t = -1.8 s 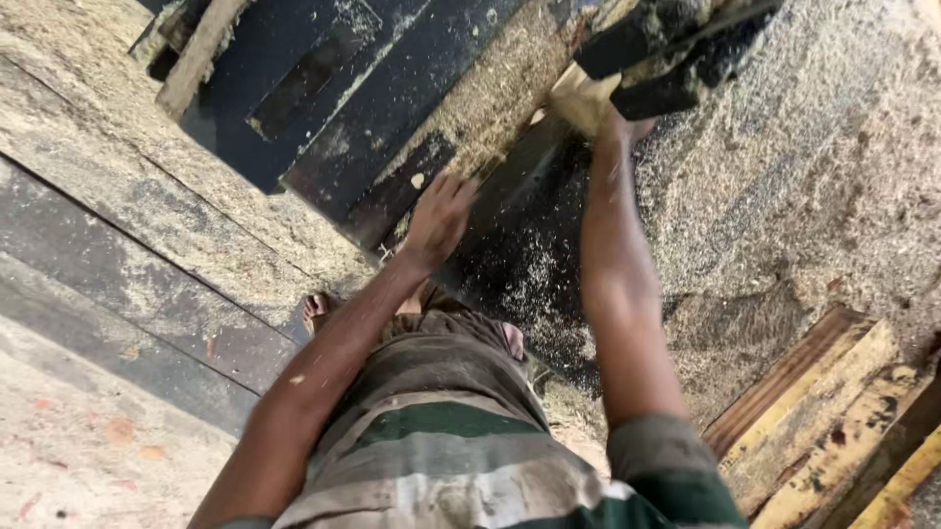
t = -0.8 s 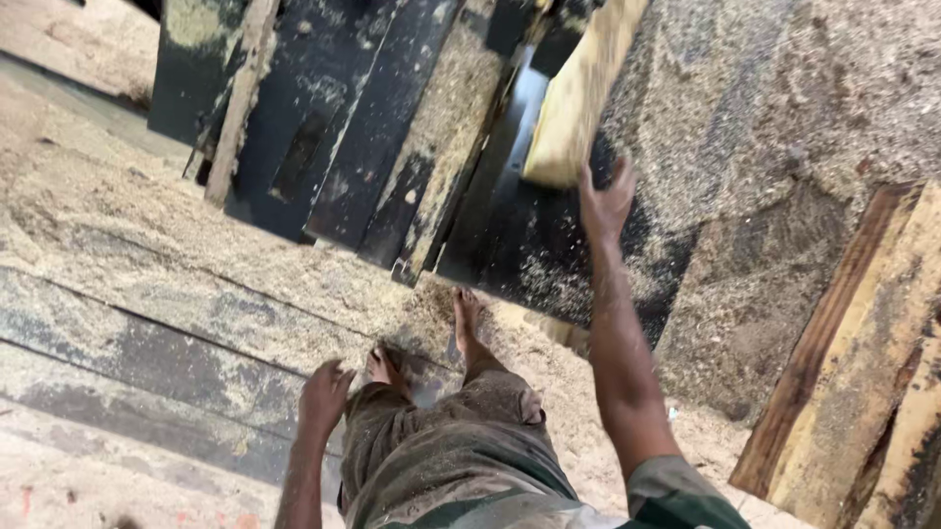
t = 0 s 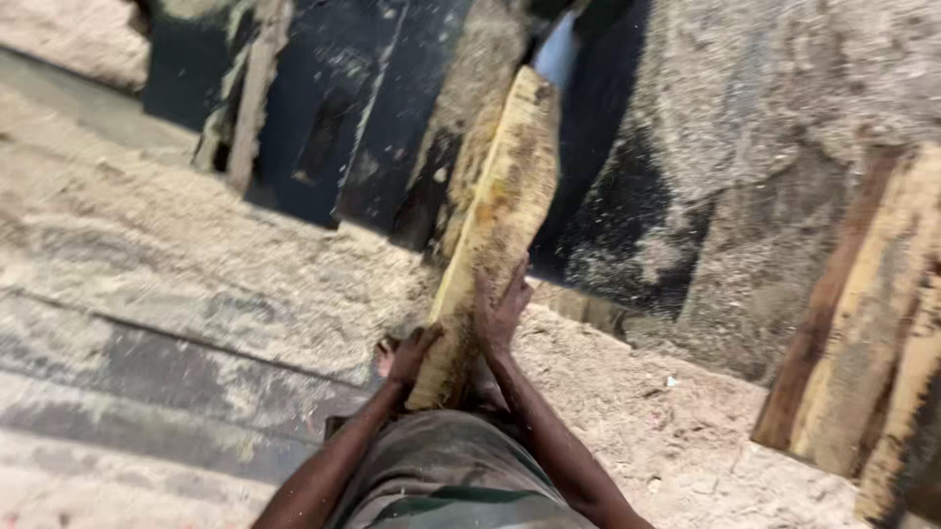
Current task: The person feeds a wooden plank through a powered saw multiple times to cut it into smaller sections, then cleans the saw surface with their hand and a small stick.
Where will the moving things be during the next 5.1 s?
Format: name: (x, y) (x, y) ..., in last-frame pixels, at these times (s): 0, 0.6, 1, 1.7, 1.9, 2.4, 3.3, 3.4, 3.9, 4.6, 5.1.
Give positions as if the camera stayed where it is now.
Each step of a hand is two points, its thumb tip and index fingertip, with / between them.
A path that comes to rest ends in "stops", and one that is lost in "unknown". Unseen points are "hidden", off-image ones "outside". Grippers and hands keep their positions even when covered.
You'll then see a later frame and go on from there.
wooden plank with bark side: (493, 228) (539, 95) (551, 95) (508, 8) outside outside (723, 52) (723, 52) (504, 216) (406, 111) (465, 40)
left hand: (432, 325)/(443, 310) (486, 197)/(461, 159) (506, 164)/(476, 119) (448, 157)/(457, 123) (454, 130)/(463, 94) (454, 149)/(459, 120) (354, 340)/(343, 331) (354, 336)/(341, 323) (467, 328)/(429, 274) (432, 301)/(407, 257) (490, 182)/(448, 103)
right hand: (478, 266)/(523, 247) (519, 153)/(541, 135) (542, 111)/(558, 94) (526, 121)/(534, 109) (532, 90)/(545, 81) outside (595, 137)/(598, 128) (588, 136)/(614, 128) (481, 263)/(550, 246) (406, 245)/(486, 207) (452, 109)/(525, 87)

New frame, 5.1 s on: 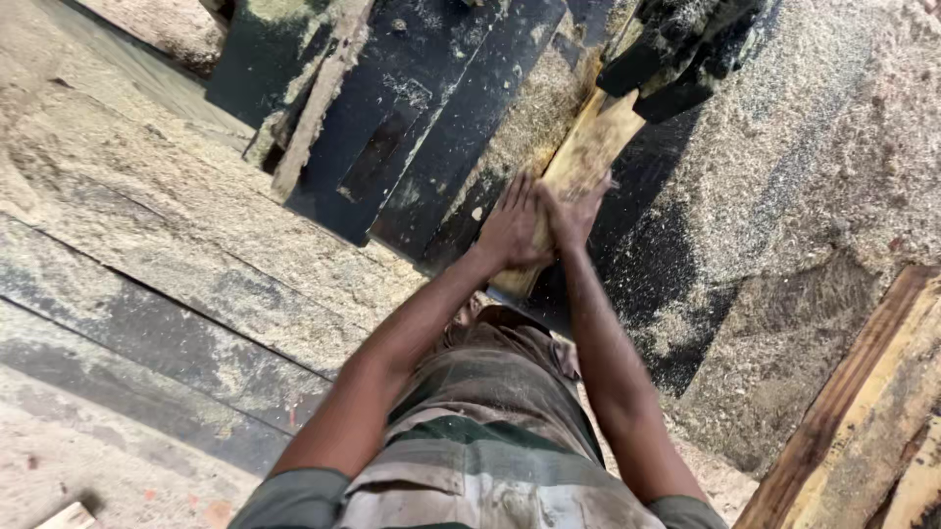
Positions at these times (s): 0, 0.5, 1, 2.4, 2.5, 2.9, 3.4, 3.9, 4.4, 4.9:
wooden plank with bark side: (585, 154) (567, 174) (587, 113) (713, 155) (713, 155) (713, 155) (713, 155) (713, 155) (545, 285) (539, 183)
left hand: (560, 253)/(534, 173) (491, 269)/(496, 229) (506, 228)/(522, 190) (363, 431)/(355, 413) (355, 417)/(346, 400) (348, 416)/(339, 424) (348, 382)/(333, 370) (368, 401)/(356, 372) (452, 406)/(452, 353) (443, 357)/(448, 308)
right hand: (536, 179)/(610, 167) (559, 236)/(559, 220) (579, 198)/(582, 186) (537, 316)/(553, 293) (535, 322)/(552, 299) (534, 328)/(539, 313) (600, 257)/(595, 249) (637, 165)/(685, 155) (490, 293)/(559, 287) (477, 247)/(546, 244)

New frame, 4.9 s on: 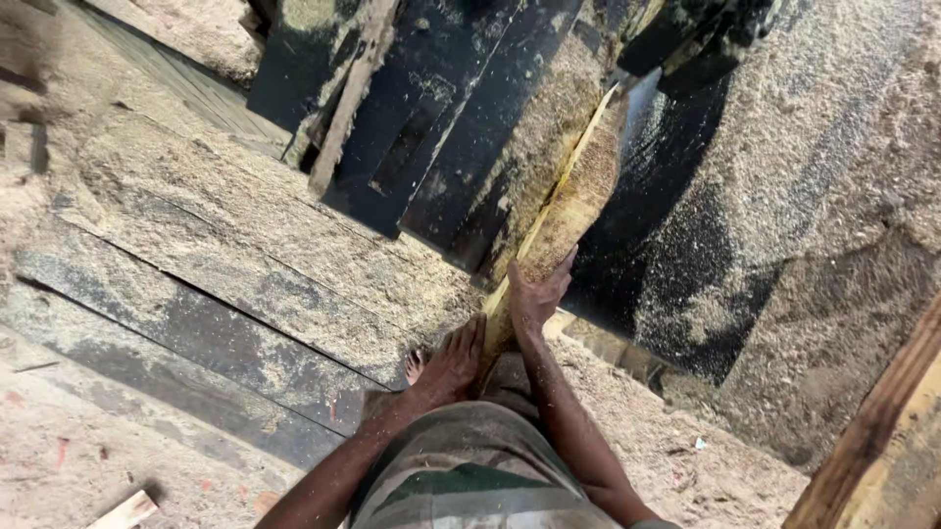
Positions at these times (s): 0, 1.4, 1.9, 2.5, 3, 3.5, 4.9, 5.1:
wooden plank with bark side: (566, 206) (594, 99) (601, 96) (620, 121) (620, 121) hidden (564, 229) (572, 204)
left hand: (477, 365)/(480, 317) (514, 231)/(523, 198) (540, 149)/(538, 130) (405, 445)/(397, 436) (416, 379)/(410, 367) (418, 344)/(404, 336) (489, 369)/(478, 329) (490, 347)/(500, 308)
right hand: (507, 255)/(577, 248) (566, 204)/(571, 186) (604, 121)/(613, 118) (628, 283)/(653, 263) (626, 278)/(652, 259) (623, 274)/(649, 256) (508, 279)/(564, 259) (511, 253)/(568, 241)

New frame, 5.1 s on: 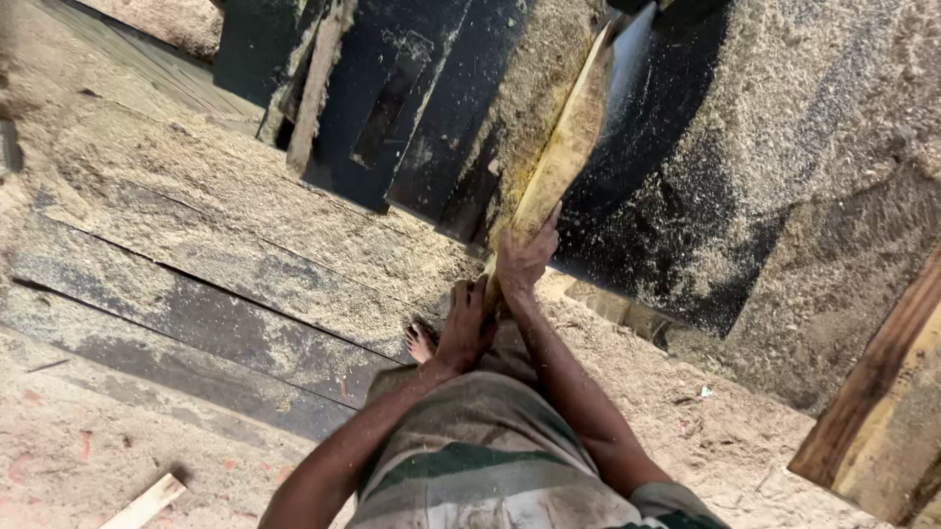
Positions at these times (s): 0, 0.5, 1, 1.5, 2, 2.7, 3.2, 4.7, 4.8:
wooden plank with bark side: (562, 154) (587, 70) (585, 105) (596, 74) (595, 60) (574, 40) hidden (642, 184) (629, 195)
left hand: (490, 312)/(497, 273) (546, 188)/(543, 163) (516, 240)/(522, 211) (534, 214)/(539, 171) (561, 145)/(568, 105) (519, 138)/(526, 137) (419, 404)/(414, 410) (426, 369)/(418, 356) (453, 357)/(446, 345)
right hand: (507, 217)/(565, 201) (553, 98)/(616, 84) (559, 204)/(554, 185) (578, 157)/(577, 141) (621, 103)/(611, 101) (654, 237)/(674, 229) (637, 254)/(663, 248) (568, 234)/(631, 228) (546, 259)/(613, 250)

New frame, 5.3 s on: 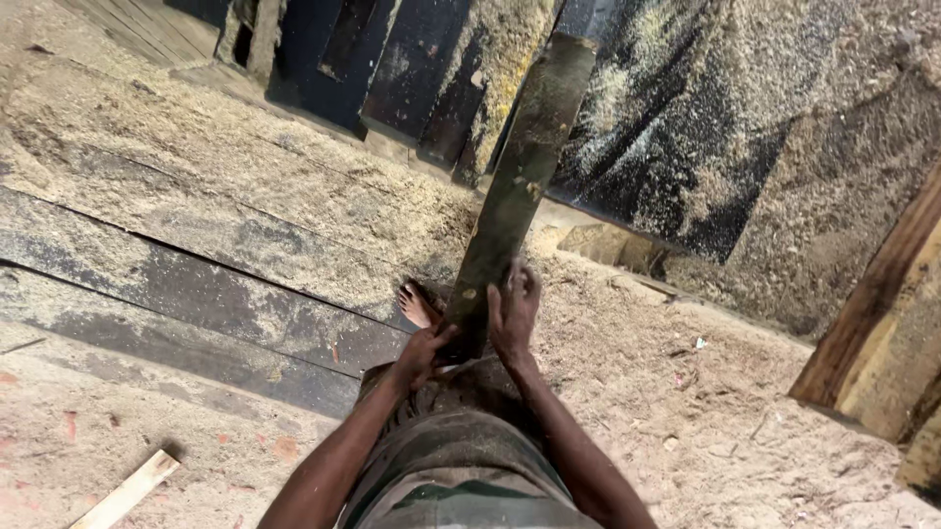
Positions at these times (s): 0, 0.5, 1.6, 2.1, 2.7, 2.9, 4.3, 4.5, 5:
wooden plank with bark side: (522, 184) (540, 68) (553, 19) outside hidden hidden hidden hidden hidden
flat dark strip: (348, 37) (348, 37) (348, 37) (348, 37) (348, 37) hidden (321, 16) (429, 76) (317, 31)
left hand: (453, 325)/(462, 318) (478, 195)/(465, 210) (525, 95)/(523, 110) (421, 279)/(424, 274) (275, 364)/(279, 364) (296, 336)/(291, 350) (150, 71)/(148, 66) (128, 72)/(126, 73) (161, 164)/(163, 165)
right hand: (488, 281)/(515, 251) (522, 136)/(546, 121) (578, 131)/(588, 95) (497, 212)/(527, 169) (595, 260)/(634, 280) (522, 272)/(550, 280) (373, 67)/(391, 63) (451, 109)/(485, 109) (356, 59)/(396, 38)

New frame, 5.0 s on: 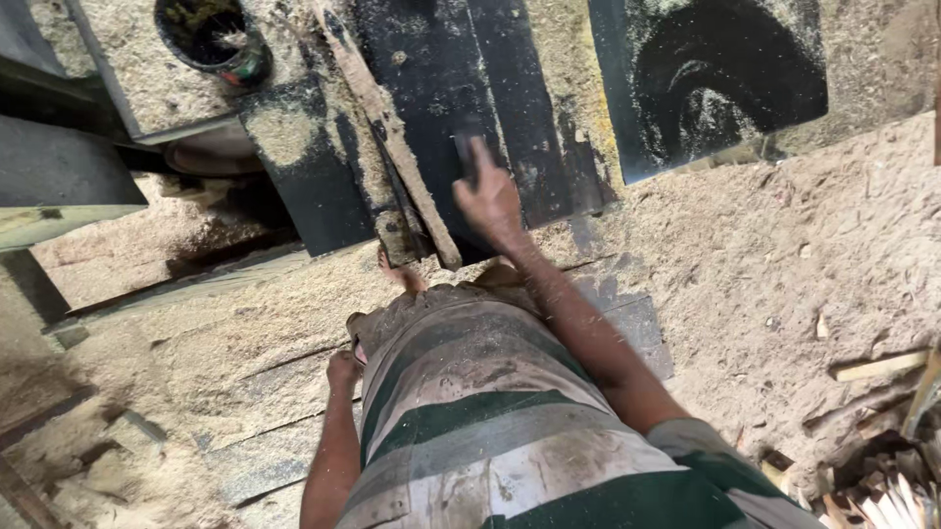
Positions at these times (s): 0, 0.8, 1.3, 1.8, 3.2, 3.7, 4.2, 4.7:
flat dark strip: (469, 165) (329, 124) stops
black oily swab stick: hidden hidden (178, 6) (196, 1) outside outside outside outside
left hand: (364, 354)/(364, 354) (351, 329)/(346, 334) (303, 345)/(306, 353) (292, 356)/(301, 362) (329, 320)/(327, 326) (328, 323)/(330, 329) (336, 354)/(334, 359) (329, 338)/(330, 341)
right hand: (468, 171)/(484, 133) (451, 122)/(450, 108) (210, 35)/(179, 23) (211, 9)/(232, 15) outside outside outside outside

